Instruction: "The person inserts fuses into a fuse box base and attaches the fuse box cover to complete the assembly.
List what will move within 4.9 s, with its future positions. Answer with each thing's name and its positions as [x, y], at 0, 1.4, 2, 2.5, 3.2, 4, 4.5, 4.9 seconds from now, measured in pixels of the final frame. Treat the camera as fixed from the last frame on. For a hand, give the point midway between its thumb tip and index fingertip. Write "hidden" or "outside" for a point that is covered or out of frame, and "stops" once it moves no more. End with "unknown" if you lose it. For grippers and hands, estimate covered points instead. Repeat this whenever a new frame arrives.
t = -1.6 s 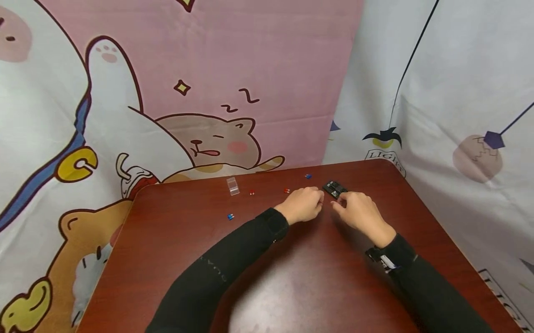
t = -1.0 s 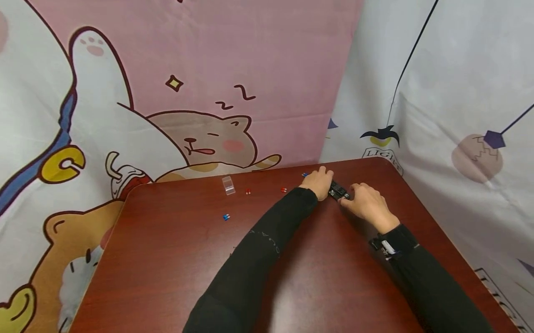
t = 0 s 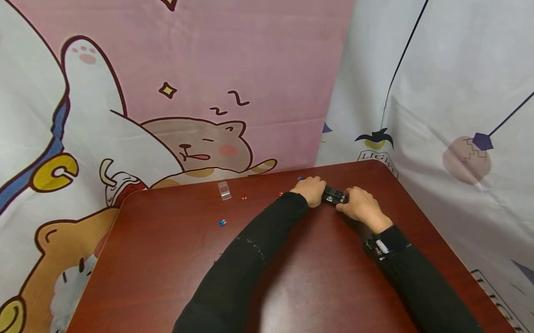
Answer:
black fuse box base: [334, 196] [277, 222] stops
left hand: [322, 194] [268, 227] stops
right hand: [342, 202] [288, 224] [286, 225] [287, 205] [276, 192] stops

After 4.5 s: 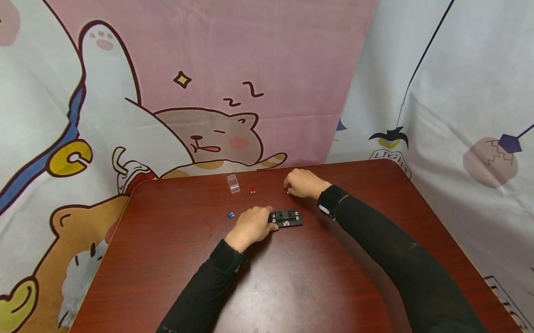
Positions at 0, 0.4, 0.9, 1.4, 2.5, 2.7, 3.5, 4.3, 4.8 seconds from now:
small red blade fuse: [289, 191] [290, 194] [292, 196] [290, 206] [290, 211] hidden hidden hidden hidden
right hand: [286, 191] [288, 190] [289, 195] [290, 208] stops

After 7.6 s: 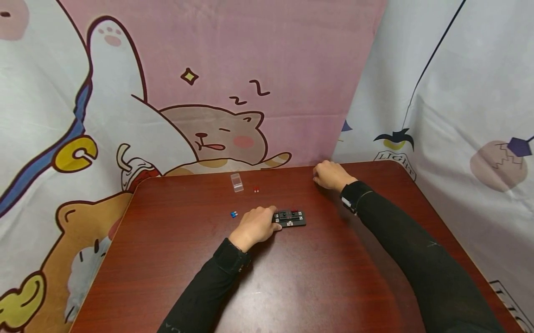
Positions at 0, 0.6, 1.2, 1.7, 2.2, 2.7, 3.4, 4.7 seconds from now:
small blue blade fuse: hidden hidden hidden [306, 184] [300, 199] [296, 211] hidden hidden
right hand: [315, 178] [317, 175] [313, 176] [305, 187] [300, 201] [298, 213] stops

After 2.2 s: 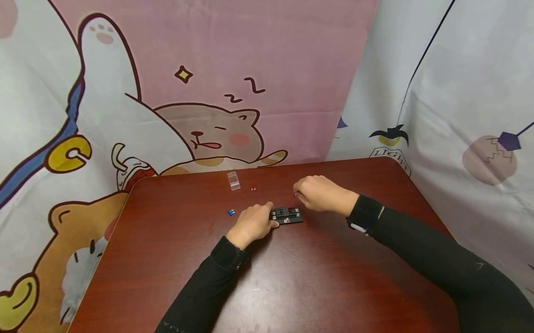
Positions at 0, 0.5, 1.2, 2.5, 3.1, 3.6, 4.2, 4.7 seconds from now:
small blue blade fuse: [296, 196] [293, 208] hidden hidden hidden hidden hidden [292, 213]
right hand: [297, 198] [294, 210] [292, 213] [292, 214] [292, 214] [292, 215] [290, 211] [289, 197]

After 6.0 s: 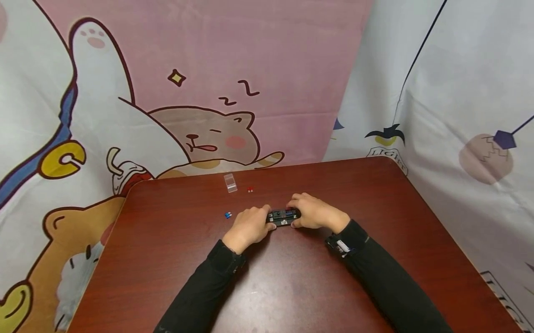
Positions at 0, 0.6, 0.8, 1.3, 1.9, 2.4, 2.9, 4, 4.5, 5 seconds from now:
small blue blade fuse: [228, 215] [228, 215] [228, 215] [230, 215] [230, 215] [231, 215] hidden hidden [248, 203] [268, 212]
left hand: [272, 222] [240, 209] [227, 210] [223, 217] [224, 217] [225, 217] [227, 217] [232, 214] [246, 207] [265, 211]

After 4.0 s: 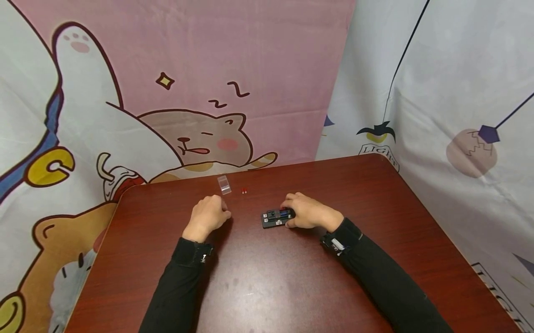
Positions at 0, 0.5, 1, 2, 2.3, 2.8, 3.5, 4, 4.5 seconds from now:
small blue blade fuse: hidden [242, 204] [261, 212] hidden hidden hidden hidden hidden hidden
left hand: [226, 216] [239, 208] [258, 212] [271, 219] stops

